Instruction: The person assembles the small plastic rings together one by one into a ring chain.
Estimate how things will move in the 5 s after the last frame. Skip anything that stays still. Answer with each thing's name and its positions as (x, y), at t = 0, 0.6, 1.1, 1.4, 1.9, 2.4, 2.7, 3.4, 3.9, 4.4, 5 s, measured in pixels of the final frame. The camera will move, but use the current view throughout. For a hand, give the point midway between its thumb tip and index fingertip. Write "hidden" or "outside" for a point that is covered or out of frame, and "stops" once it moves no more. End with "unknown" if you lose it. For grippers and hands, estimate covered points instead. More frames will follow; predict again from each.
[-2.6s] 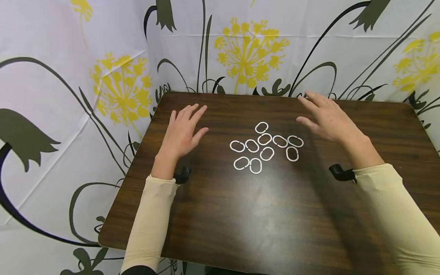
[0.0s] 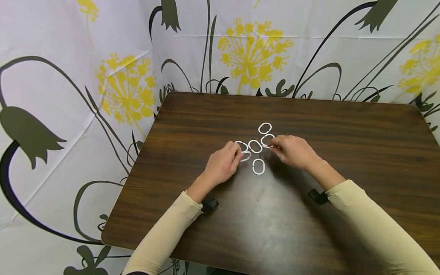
white plastic ring: (244, 157) (250, 151) (249, 151) (245, 147) (242, 140) (242, 139) (242, 140) (242, 140) (243, 140) (242, 142) (246, 144)
white plastic ring: hidden (260, 141) (254, 145) (248, 147) (240, 152) stops
white plastic ring: (258, 167) (258, 167) (258, 167) (258, 167) (258, 167) (258, 167) (258, 167) (255, 172) (248, 162) (245, 141) (248, 138)
left hand: (232, 155) (238, 149) (236, 147) (233, 143) (229, 137) (227, 137) (227, 137) (228, 137) (229, 136) (231, 140) (233, 141)
right hand: (261, 148) (255, 138) (248, 143) (246, 148) (244, 152) (251, 170) (253, 173) (250, 170) (240, 159) (239, 142) (244, 136)

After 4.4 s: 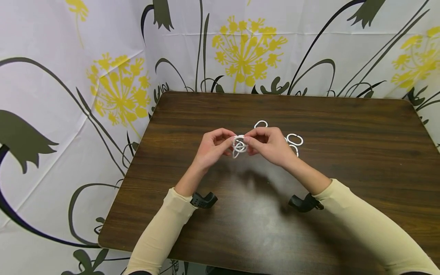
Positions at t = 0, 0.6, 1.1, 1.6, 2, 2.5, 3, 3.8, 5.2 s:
white plastic ring: (241, 139) (244, 136) (244, 136) (245, 135) (248, 129) (241, 128) (239, 130) stops
white plastic ring: (239, 146) (239, 146) (239, 146) (239, 146) (239, 146) (239, 146) (239, 146) (237, 146) (242, 166)
left hand: (227, 138) (229, 140) (229, 140) (229, 140) (226, 142) (227, 132) stops
right hand: (235, 141) (240, 134) (239, 135) (239, 132) (243, 127) (240, 128) (238, 141) (233, 159) (235, 168)

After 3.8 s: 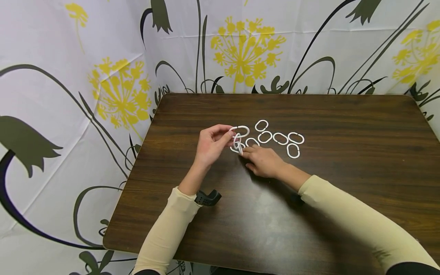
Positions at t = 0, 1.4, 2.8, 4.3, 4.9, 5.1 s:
white plastic ring: (237, 141) (236, 140) (238, 143) (240, 147) (239, 148) (236, 150)
white plastic ring: (240, 149) (237, 149) (239, 151) (243, 153) (243, 155) (235, 158)
white plastic ring: (239, 131) (239, 133) (240, 136) (238, 140) stops
white plastic ring: (237, 147) (242, 166) (243, 129) stops
right hand: (234, 159) (236, 168) (236, 132) (247, 142) (251, 152) (252, 152)

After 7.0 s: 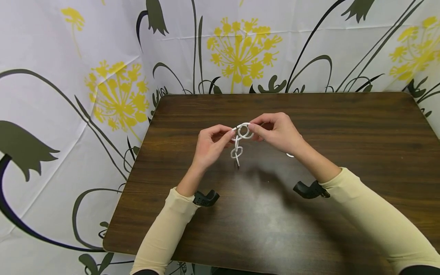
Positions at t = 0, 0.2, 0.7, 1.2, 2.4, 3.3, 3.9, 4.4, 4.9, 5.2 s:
white plastic ring: (291, 151) (291, 151) (291, 151) (291, 151) (291, 151) (289, 148) (283, 149) (267, 131) (258, 117) (249, 119)
left hand: (226, 133) (228, 133) (229, 134) (223, 135) (224, 124) stops
right hand: (239, 128) (238, 129) (235, 127) (241, 120) (264, 139) (281, 153) (275, 152) (260, 137) (252, 122) (244, 125)

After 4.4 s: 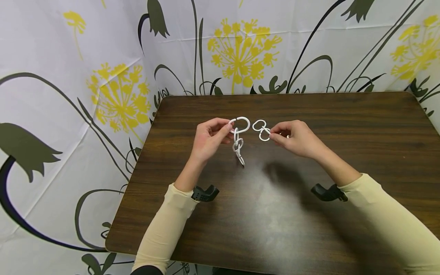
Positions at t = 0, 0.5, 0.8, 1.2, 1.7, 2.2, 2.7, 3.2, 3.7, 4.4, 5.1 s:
white plastic ring: (240, 125) (239, 124) (241, 125) (241, 127) (242, 128) (243, 127) (243, 128) (241, 132) (237, 136) stops
white plastic ring: (267, 131) (258, 118) (249, 119) (244, 122) (243, 121) (249, 113) (244, 117) (245, 122) (241, 124) stops
white plastic ring: (295, 138) (295, 138) (295, 138) (295, 138) (295, 138) (295, 138) (295, 138) (295, 138) (295, 138) (292, 138) (287, 125)
right hand: (261, 137) (252, 122) (244, 125) (239, 128) (238, 125) (246, 118) (241, 123) (241, 127) (275, 129) (283, 142) (276, 126)

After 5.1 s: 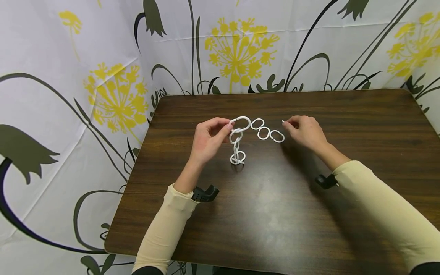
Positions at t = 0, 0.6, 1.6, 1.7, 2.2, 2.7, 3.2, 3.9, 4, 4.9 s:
white plastic ring: (236, 160) (237, 160) (236, 160) (237, 160) (237, 159) (237, 159) (238, 159) (239, 157) (239, 157) (236, 149)
white plastic ring: (236, 136) (235, 136) (236, 135) (236, 135) (237, 135) (237, 134) (239, 133) (240, 132) (241, 133) (238, 126)
white plastic ring: (285, 123) (273, 115) (247, 119) (246, 120) (243, 121) (242, 121) (240, 120) (241, 118) (241, 118) (241, 113)
right hand: (274, 125) (266, 113) (242, 120) (241, 121) (237, 122) (234, 122) (232, 120) (232, 116) (232, 116) (238, 114)

